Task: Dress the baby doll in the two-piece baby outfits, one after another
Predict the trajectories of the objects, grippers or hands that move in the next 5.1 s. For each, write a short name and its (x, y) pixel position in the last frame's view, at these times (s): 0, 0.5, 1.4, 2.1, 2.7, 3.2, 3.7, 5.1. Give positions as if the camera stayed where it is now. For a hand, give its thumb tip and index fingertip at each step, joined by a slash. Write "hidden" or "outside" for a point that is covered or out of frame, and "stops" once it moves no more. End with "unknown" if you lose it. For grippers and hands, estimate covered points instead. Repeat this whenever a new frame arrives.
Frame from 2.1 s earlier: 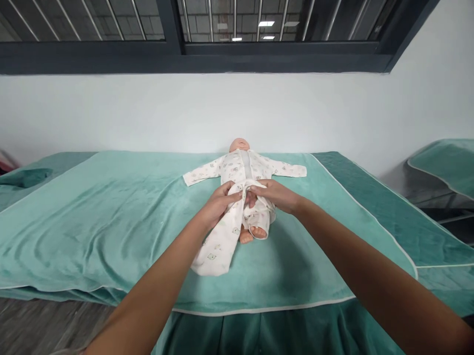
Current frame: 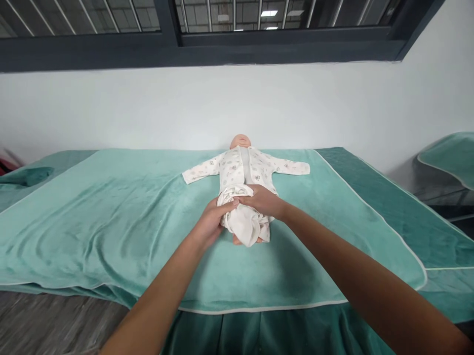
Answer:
white patterned baby pants: (243, 215) (249, 240) (240, 232) (239, 214) (243, 210) (245, 213) stops
left hand: (241, 199)/(243, 195) (242, 232)/(241, 220) (218, 216)/(220, 219) (222, 187)/(219, 193) (222, 186)/(216, 201) (226, 188)/(225, 183) (238, 187)/(243, 176) (204, 181)/(203, 177)
right hand: (233, 199)/(234, 198) (246, 219)/(250, 219) (235, 224)/(236, 219) (240, 204)/(238, 204) (247, 183)/(252, 184) (248, 185)/(253, 184) (248, 183)/(255, 188) (297, 180)/(297, 179)

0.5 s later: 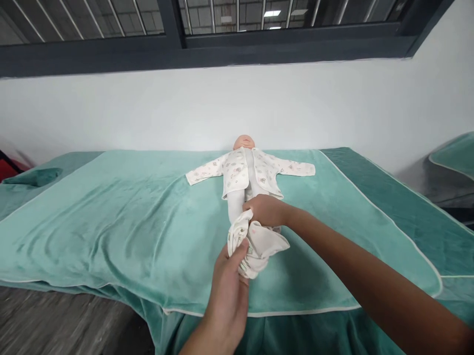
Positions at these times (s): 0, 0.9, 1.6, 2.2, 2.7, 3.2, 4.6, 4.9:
white patterned baby pants: (253, 244) (243, 235) (242, 217) (246, 213) (249, 215) stops
left hand: (246, 236)/(245, 223) (222, 218)/(224, 221) (226, 189)/(222, 195) (226, 188)/(220, 203) (229, 190)/(228, 185) (242, 189)/(247, 178) (207, 182)/(206, 179) (225, 188)/(228, 188)
right hand: (249, 222)/(254, 221) (239, 227)/(240, 222) (243, 206)/(242, 206) (251, 185)/(256, 187) (252, 187)/(257, 186) (252, 185)/(259, 190) (302, 182)/(302, 181) (281, 189)/(280, 192)

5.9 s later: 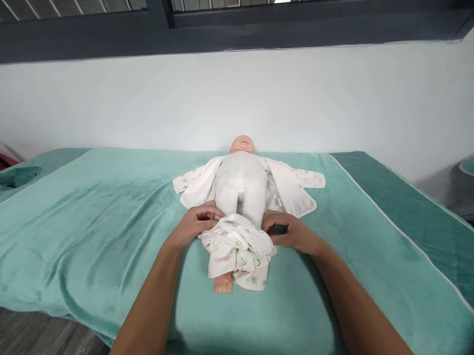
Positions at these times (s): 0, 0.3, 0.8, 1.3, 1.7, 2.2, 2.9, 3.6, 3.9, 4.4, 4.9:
white patterned baby pants: (238, 249) (238, 253) (241, 237) (242, 236) (241, 236) (240, 235) (238, 235) (236, 236) (238, 236) (241, 239) (238, 233)
left hand: (219, 222)/(222, 218) (214, 237)/(215, 233) (211, 205)/(209, 206) (217, 209)/(215, 207) (223, 226)/(227, 210) (226, 228)/(227, 219) (226, 211)/(225, 210) (221, 210)/(220, 206) (218, 214)/(213, 210) (216, 204)/(212, 216) (213, 187)/(209, 194)
right hand: (264, 240)/(266, 238) (265, 247)/(269, 243) (269, 205)/(274, 209) (265, 207)/(265, 207) (258, 222)/(256, 221) (258, 224)/(254, 224) (259, 218)/(260, 212) (258, 215)/(263, 213) (266, 204)/(269, 205) (270, 202)/(269, 201) (271, 198)/(263, 193)

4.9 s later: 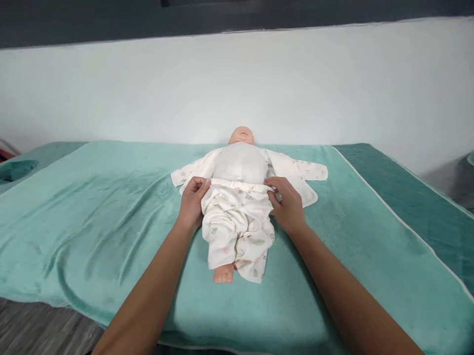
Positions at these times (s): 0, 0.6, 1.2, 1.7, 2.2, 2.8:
white patterned baby pants: (238, 226) (237, 216) (240, 214) (241, 215) (239, 213) (238, 211)
left hand: (211, 179)/(207, 187) (217, 166)/(213, 178) (218, 163)/(215, 174) (223, 170)/(218, 170) (222, 152)/(214, 158) (223, 146)/(218, 150)
right hand: (271, 191)/(264, 186) (260, 174)/(262, 174) (265, 169)/(263, 171) (263, 169)/(261, 169) (256, 157)/(258, 161) (256, 149)/(260, 154)

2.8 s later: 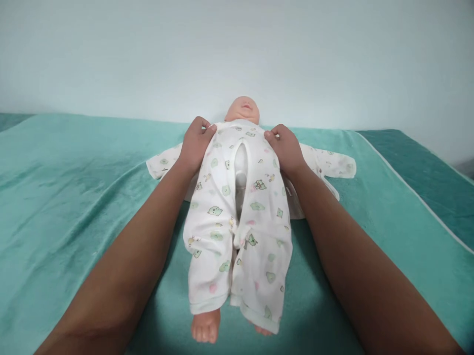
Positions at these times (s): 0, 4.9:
left hand: (220, 125)/(212, 132) (213, 160)/(224, 161)
right hand: (266, 132)/(271, 139) (270, 164)/(272, 165)

